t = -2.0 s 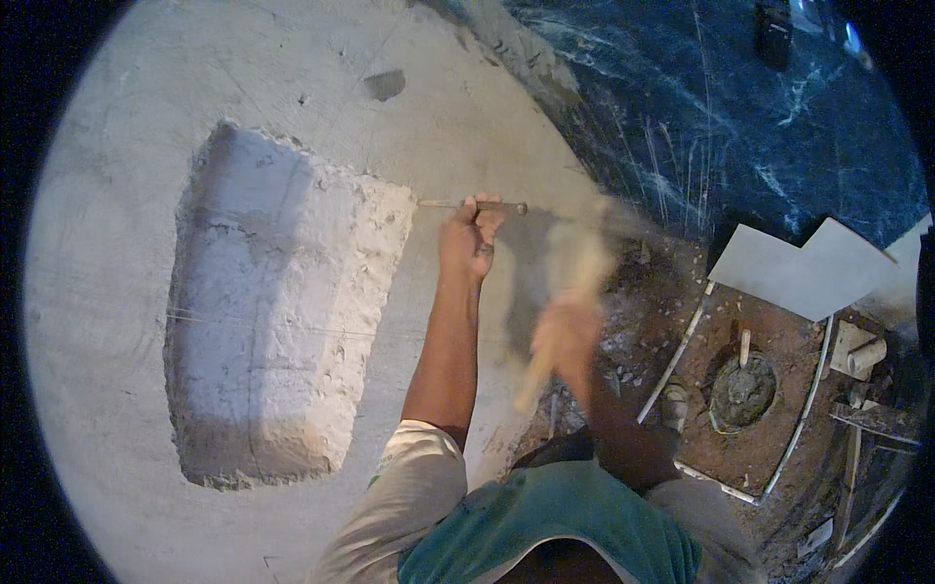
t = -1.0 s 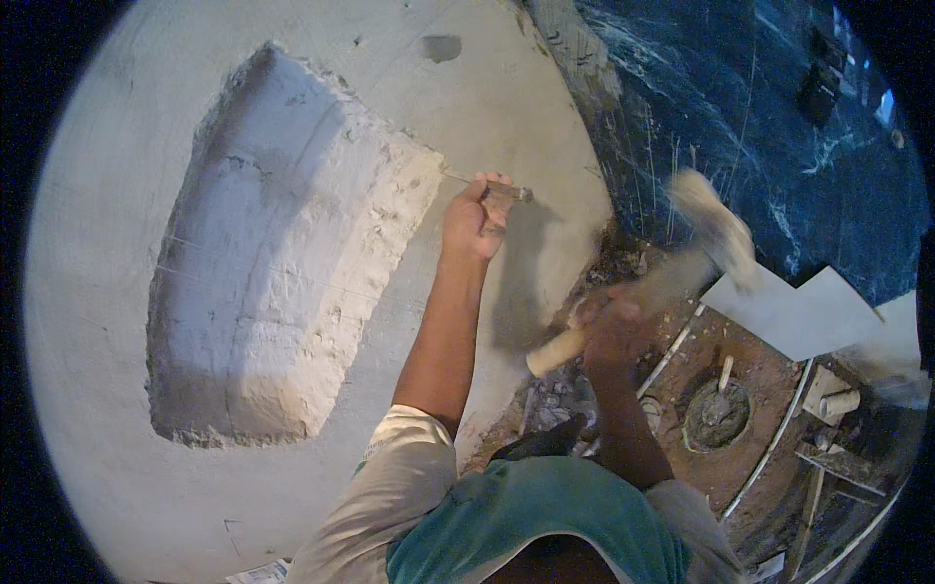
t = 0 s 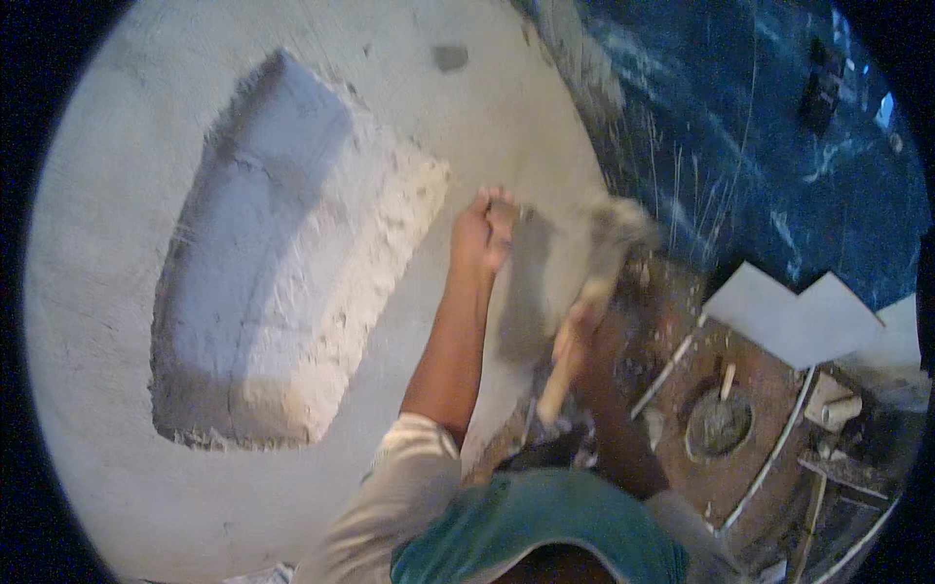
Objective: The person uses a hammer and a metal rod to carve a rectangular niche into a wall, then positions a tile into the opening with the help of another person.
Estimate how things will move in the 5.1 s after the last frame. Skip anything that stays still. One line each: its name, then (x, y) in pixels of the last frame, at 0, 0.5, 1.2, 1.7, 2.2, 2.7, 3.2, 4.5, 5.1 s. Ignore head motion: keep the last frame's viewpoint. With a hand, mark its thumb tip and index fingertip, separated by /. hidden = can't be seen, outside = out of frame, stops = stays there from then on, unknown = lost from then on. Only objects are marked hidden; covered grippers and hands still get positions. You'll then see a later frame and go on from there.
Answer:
ball-peen hammer with wooden handle: (595, 292) (647, 290) (683, 298) (570, 266) (685, 284) (740, 246) (774, 238) (764, 233) (748, 242)
metal chisel rod: (491, 204) (463, 202) (481, 184) (458, 174) (471, 236) (454, 222) (452, 214) (477, 208) (462, 177)
left hand: (483, 194)/(495, 197) (455, 199)/(469, 198) (471, 177)/(484, 175) (449, 171)/(461, 168) (461, 226)/(473, 227) (472, 218)/(480, 225) (461, 201)/(476, 215) (491, 202)/(505, 207) (467, 168)/(477, 176)
right hand: (567, 305)/(566, 304) (611, 304)/(600, 307) (617, 332)/(626, 302) (526, 286)/(540, 284) (665, 297)/(673, 309) (728, 252)/(729, 273) (765, 242)/(762, 270) (755, 244)/(756, 269) (741, 255)/(745, 279)

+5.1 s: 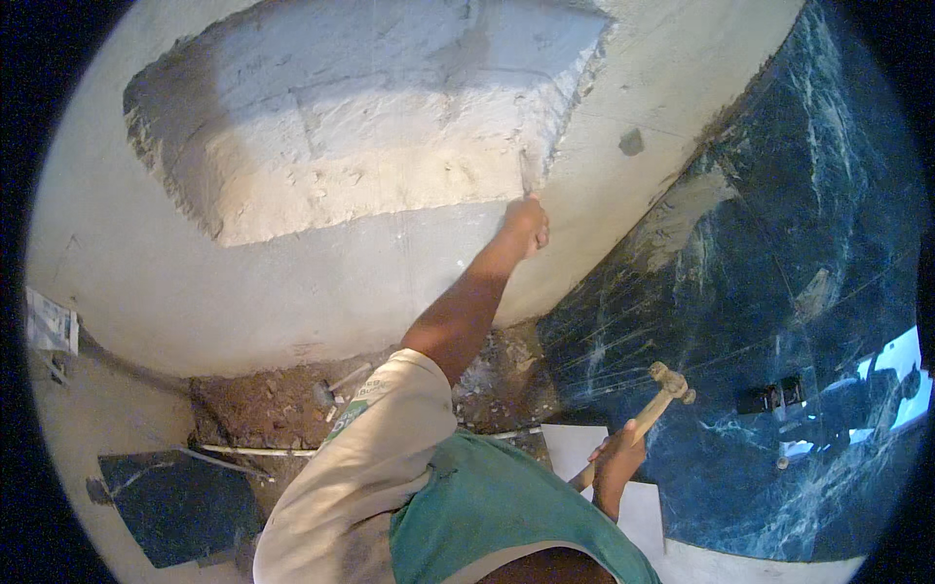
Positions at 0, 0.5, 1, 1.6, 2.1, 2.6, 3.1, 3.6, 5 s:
ball-peen hammer with wooden handle: (644, 419) (640, 416) (631, 389) (604, 387) (561, 355) (640, 370) (573, 320) (565, 318) (600, 387)
metal chisel rod: (529, 197) (518, 203) (525, 234) (531, 213) (525, 186) (549, 195) (553, 204) (542, 202) (541, 227)
left hand: (536, 195)/(539, 209) (519, 205)/(526, 222) (522, 244)/(526, 260) (531, 210)/(538, 220) (523, 178)/(536, 190) (551, 189)/(559, 196) (559, 193)/(567, 204) (548, 197)/(553, 204) (545, 223)/(552, 232)
right hand: (635, 421)/(622, 435) (628, 419)/(618, 430) (619, 392)/(610, 406) (563, 389)/(574, 381) (516, 335)/(528, 337) (595, 350)/(586, 341) (535, 303)/(537, 317) (545, 313)/(540, 323) (574, 381)/(565, 385)

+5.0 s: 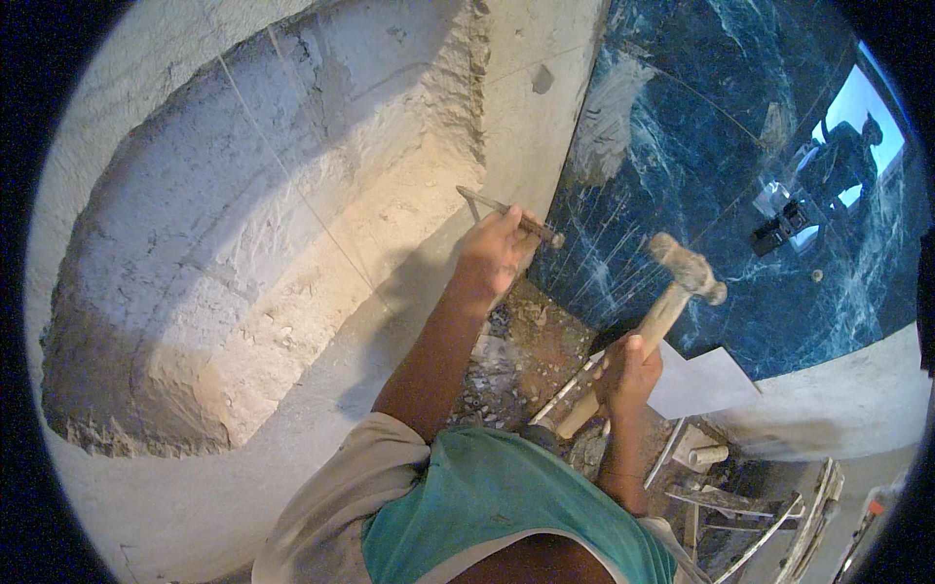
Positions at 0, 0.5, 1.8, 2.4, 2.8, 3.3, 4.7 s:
ball-peen hammer with wooden handle: (656, 324) (721, 325) (624, 322) (616, 321) (693, 325) (593, 313) (668, 336)
metal chisel rod: (510, 215) (498, 200) (491, 207) (497, 225) (499, 221) (505, 220) (484, 226)
left hand: (512, 209)/(523, 213) (496, 197)/(507, 194) (483, 202)/(496, 200) (501, 226)/(508, 223) (500, 218)/(510, 217) (510, 223)/(518, 222) (485, 220)/(490, 221)
right hand: (634, 335)/(625, 340) (709, 335)/(683, 314) (569, 331)/(563, 330) (591, 334)/(591, 339) (660, 332)/(641, 329) (577, 335)/(576, 340) (637, 344)/(624, 335)

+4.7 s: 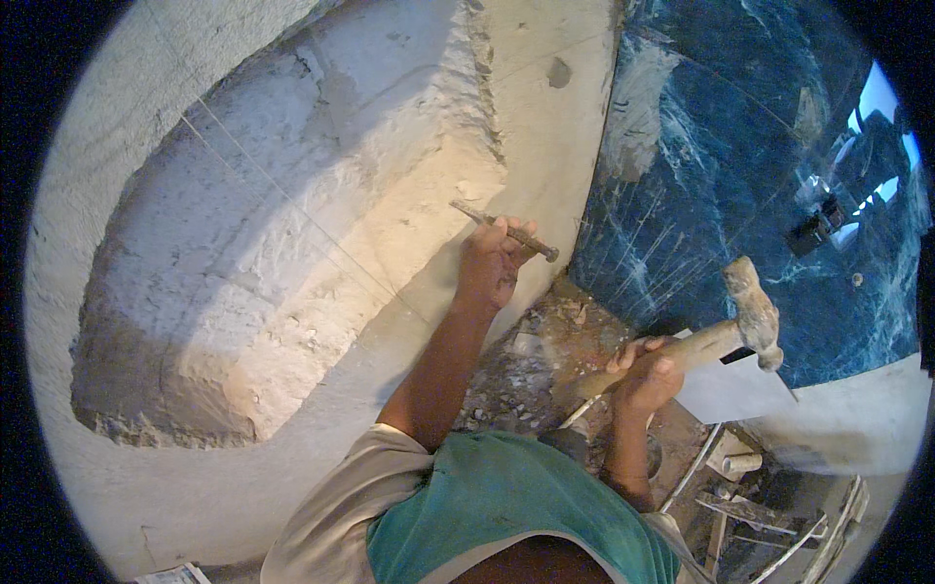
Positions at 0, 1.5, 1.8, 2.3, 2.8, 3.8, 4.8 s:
ball-peen hammer with wooden handle: (694, 347) (635, 349) (631, 325) (546, 297) (622, 315) (603, 305) (697, 325)
metal chisel rod: (504, 228) (486, 211) (485, 207) (481, 203) (499, 197) (490, 188) (512, 210)
left hand: (505, 221)/(511, 223) (478, 204)/(492, 209) (475, 200)/(490, 202) (473, 196)/(488, 201) (496, 190)/(506, 192) (485, 185)/(495, 184) (519, 222)/(523, 228)
right hand: (659, 356)/(648, 344) (576, 341)/(563, 337) (581, 332)/(564, 333) (538, 325)/(536, 324) (597, 329)/(599, 332) (558, 312)/(556, 315) (685, 333)/(683, 346)

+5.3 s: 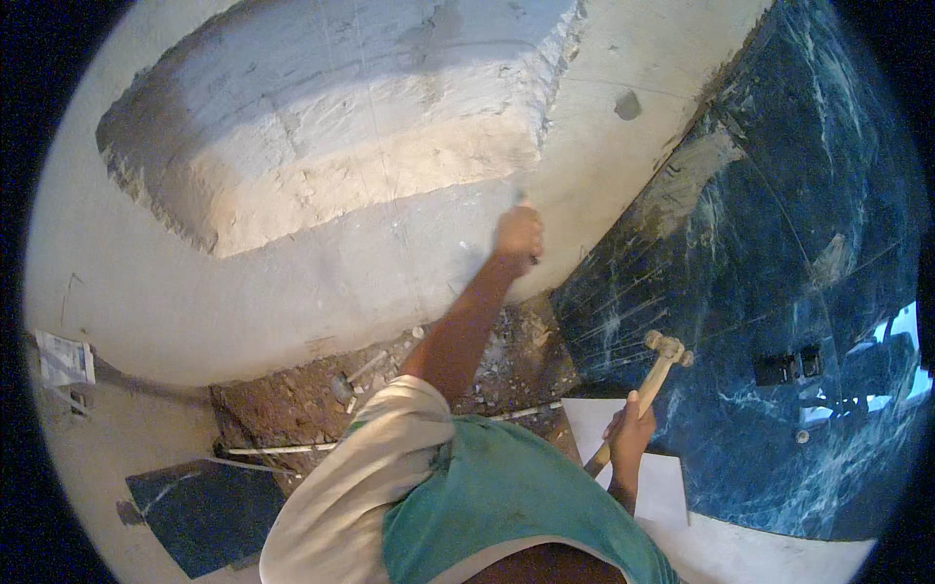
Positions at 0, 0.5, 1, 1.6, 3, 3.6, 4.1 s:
ball-peen hammer with wooden handle: (646, 393) (646, 372) (617, 326) (642, 321) (470, 214) (450, 229) (424, 218)
metal chisel rod: (523, 216) (499, 215) (495, 205) (486, 196) (320, 337) (287, 344) (272, 341)
left hand: (512, 205)/(521, 216) (499, 211)/(511, 216) (492, 196)/(507, 202) (488, 186)/(499, 195) (333, 366)/(336, 379) (294, 358)/(298, 371) (277, 354)/(283, 364)
right hand: (634, 395)/(629, 408) (632, 376)/(626, 390) (594, 335)/(577, 335) (613, 336)/(605, 320) (473, 203)/(461, 227) (456, 208)/(446, 231) (428, 212)/(424, 239)

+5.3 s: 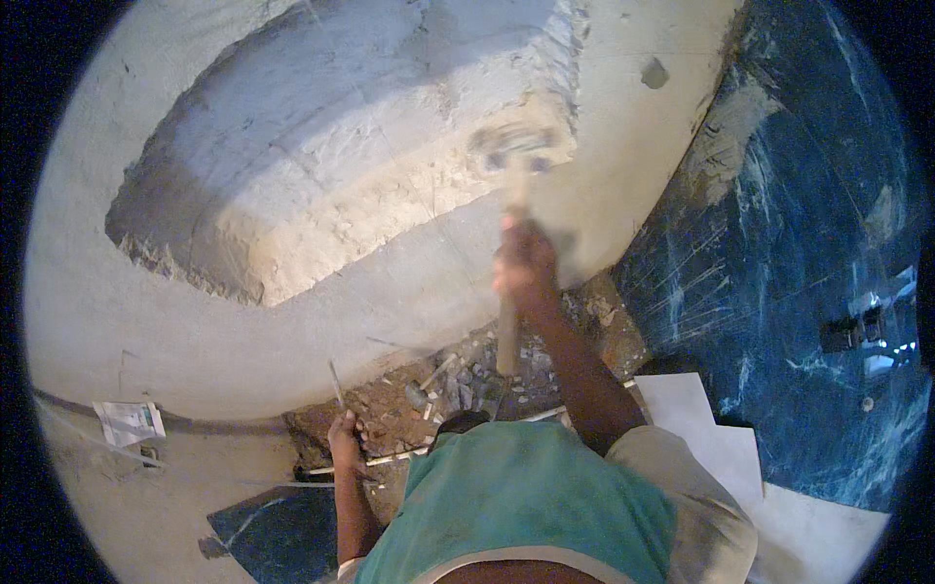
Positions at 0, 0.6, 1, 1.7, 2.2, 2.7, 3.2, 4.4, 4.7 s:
ball-peen hammer with wooden handle: (516, 226) (478, 252) (482, 248) (456, 259) (473, 230) (507, 209) (470, 240) (623, 195) (568, 199)
metal chisel rod: (340, 401) (333, 384) (336, 378) (329, 396) (328, 406) (329, 404) (337, 375) (376, 383) (380, 377)
left hand: (351, 411)/(357, 424) (343, 394)/(350, 408) (342, 385)/(351, 399) (333, 398)/(342, 411) (334, 406)/(342, 418) (336, 403)/(346, 414) (340, 381)/(347, 396) (383, 394)/(383, 406) (387, 392)/(384, 404)
right hand: (508, 227)/(504, 247) (486, 242)/(483, 261) (485, 241)/(487, 261) (452, 258)/(458, 280) (471, 235)/(474, 261) (469, 218)/(473, 234) (464, 236)/(466, 257) (579, 208)/(581, 201) (557, 209)/(568, 222)

